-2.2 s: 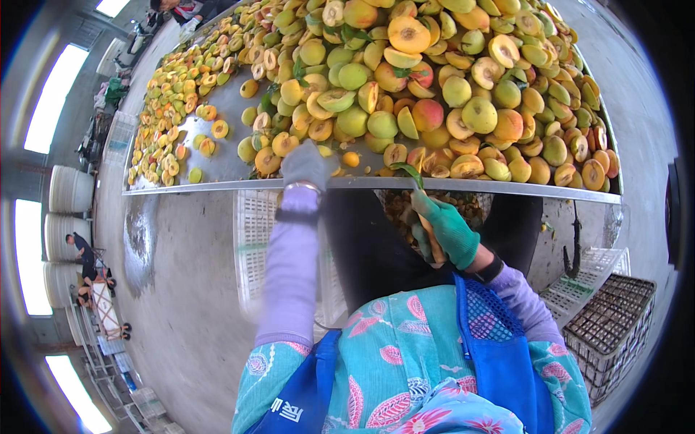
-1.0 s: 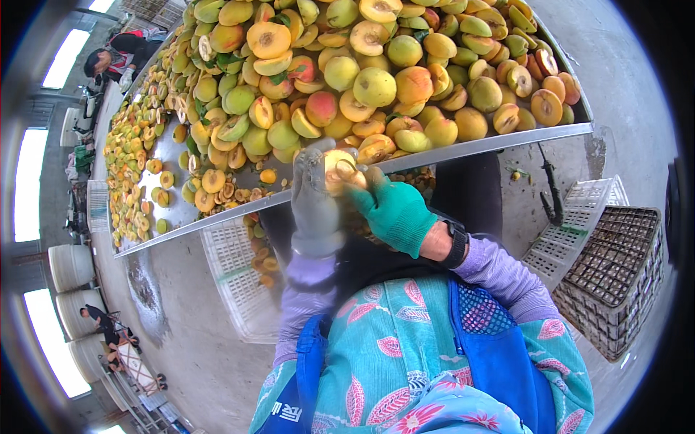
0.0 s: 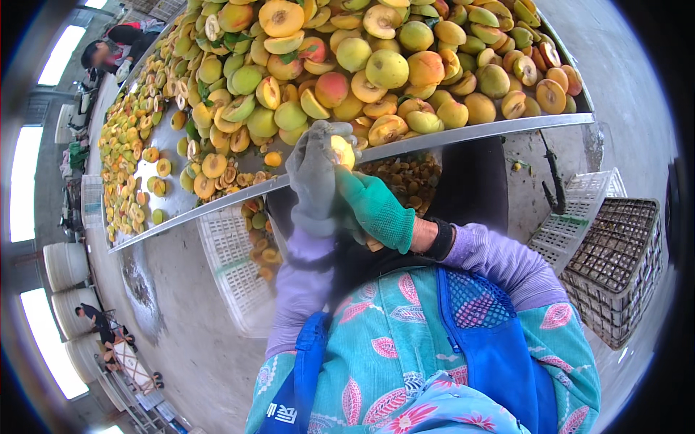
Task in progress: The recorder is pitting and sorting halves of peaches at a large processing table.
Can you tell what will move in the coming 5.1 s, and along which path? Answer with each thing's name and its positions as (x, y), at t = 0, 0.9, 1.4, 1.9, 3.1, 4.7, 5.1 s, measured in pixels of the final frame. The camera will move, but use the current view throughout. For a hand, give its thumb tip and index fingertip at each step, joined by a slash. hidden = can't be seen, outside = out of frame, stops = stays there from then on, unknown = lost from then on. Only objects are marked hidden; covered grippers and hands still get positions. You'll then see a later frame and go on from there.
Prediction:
wooden-handled pitting knife: (356, 208) (374, 194) (330, 162) (335, 169) (334, 210) (343, 171) (360, 194)
yellow peach half: hidden hidden (306, 149) (317, 158) (295, 174) hidden hidden
yellow peach half: (268, 93) (268, 93) (268, 93) (268, 93) (268, 93) (333, 144) (353, 140)
left hand: (319, 127)/(341, 128) (295, 125)/(284, 96) (300, 139)/(302, 123) (279, 141)/(314, 124) (267, 151)/(294, 144) (312, 128)/(328, 124) (339, 108)/(351, 111)
right hand: (337, 170)/(331, 195) (355, 168)/(358, 193) (316, 179)/(335, 167) (324, 185)/(341, 171) (315, 177)/(326, 211) (330, 184)/(334, 167) (345, 154)/(343, 190)

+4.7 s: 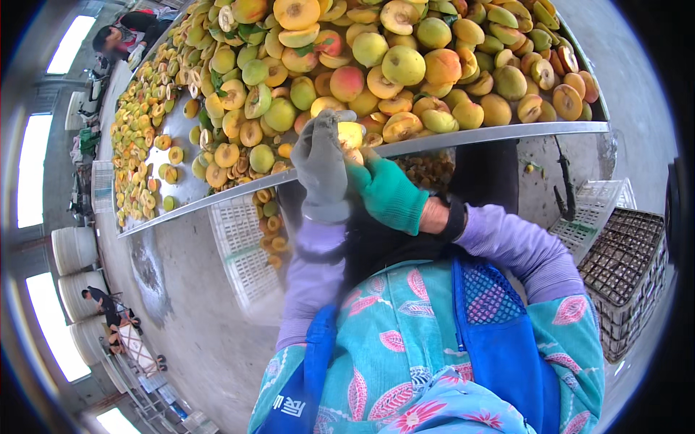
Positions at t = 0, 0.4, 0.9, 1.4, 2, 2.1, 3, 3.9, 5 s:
wooden-handled pitting knife: (357, 163) (373, 187) (402, 186) (345, 166) (350, 167) (353, 172) (365, 194) (350, 143) (362, 189)
yellow peach half: (349, 137) (371, 135) (262, 187) hidden hidden hidden hidden hidden hidden
yellow-green peach half: (262, 158) (262, 158) (262, 158) (280, 151) (333, 156) (338, 161) (338, 149) hidden hidden
yellow peach half: (328, 107) (328, 107) (328, 107) (328, 107) (328, 107) (328, 107) (328, 107) (326, 136) (360, 124)
left hand: (328, 119)/(344, 115) (356, 100)/(367, 104) (260, 162)/(268, 162) (267, 137)/(288, 125) (346, 139)/(337, 126) (349, 140)/(345, 131) (348, 118)/(367, 128) (320, 114)/(319, 121) (351, 94)/(357, 106)
right hand: (343, 175)/(348, 158) (360, 147)/(356, 182) (392, 151)/(387, 183) (337, 170)/(348, 177) (336, 183)/(356, 169) (342, 183)/(361, 173) (345, 150)/(344, 187) (345, 150)/(355, 150) (352, 132)/(340, 168)

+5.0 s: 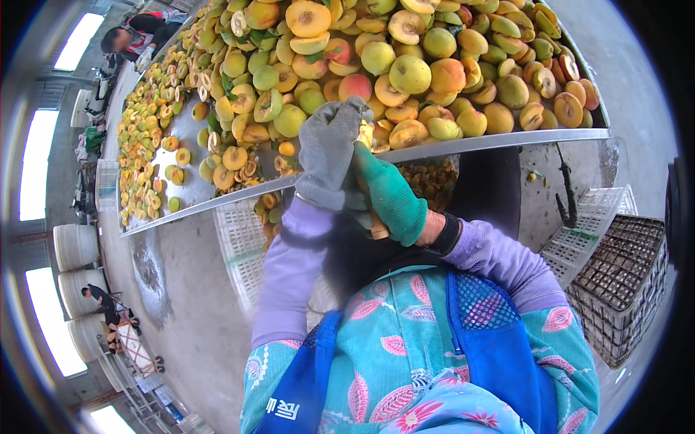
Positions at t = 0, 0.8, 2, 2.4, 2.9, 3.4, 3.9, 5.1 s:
wooden-handled pitting knife: (367, 197) (395, 208) (349, 163) (360, 167) (355, 152) (379, 78) (372, 158) (383, 197)
green-skinned peach half: (268, 105) (268, 105) (331, 151) (349, 150) (347, 136) (329, 148) (342, 145) (386, 139)
left hand: (357, 104)/(362, 116) (263, 120)/(243, 131) (307, 139)/(323, 130) (335, 136)/(341, 130) (328, 124)/(341, 114) (327, 126)/(325, 112) (328, 137)/(332, 118) (374, 113)/(392, 122)
right hand: (357, 141)/(346, 176) (379, 175)/(379, 205) (339, 180)/(351, 171) (344, 175)/(349, 176) (344, 154)/(358, 157) (361, 95)/(371, 102) (365, 162)/(381, 161) (372, 147)/(365, 184)

